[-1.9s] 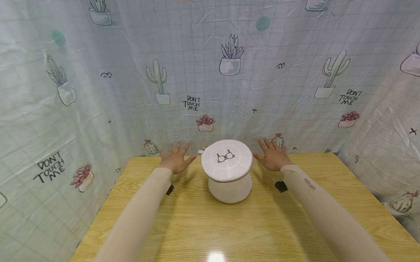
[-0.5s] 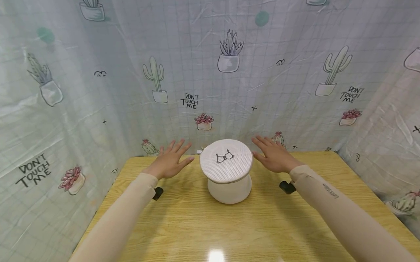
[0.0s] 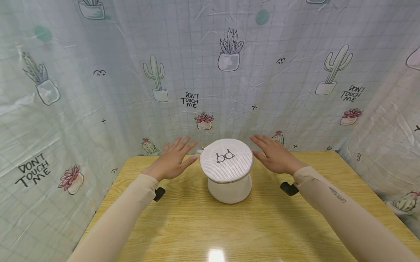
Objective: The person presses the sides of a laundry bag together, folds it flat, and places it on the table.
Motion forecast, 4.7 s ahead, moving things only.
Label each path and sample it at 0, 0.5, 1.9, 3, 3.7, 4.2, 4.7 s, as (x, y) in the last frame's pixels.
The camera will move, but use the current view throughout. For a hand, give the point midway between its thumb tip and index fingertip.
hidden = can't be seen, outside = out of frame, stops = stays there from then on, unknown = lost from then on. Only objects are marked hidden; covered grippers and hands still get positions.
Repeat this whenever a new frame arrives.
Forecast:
right hand: (250, 145) (249, 141) (230, 151) (232, 151) unknown

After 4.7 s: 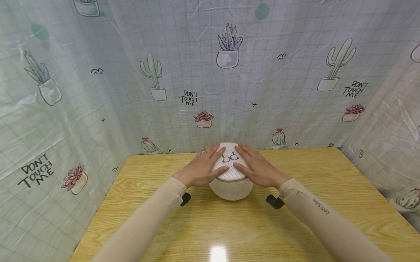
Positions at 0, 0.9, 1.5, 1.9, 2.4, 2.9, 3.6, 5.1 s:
white mesh laundry bag: (230, 171) (231, 173) (232, 175) (232, 176) (232, 177) stops

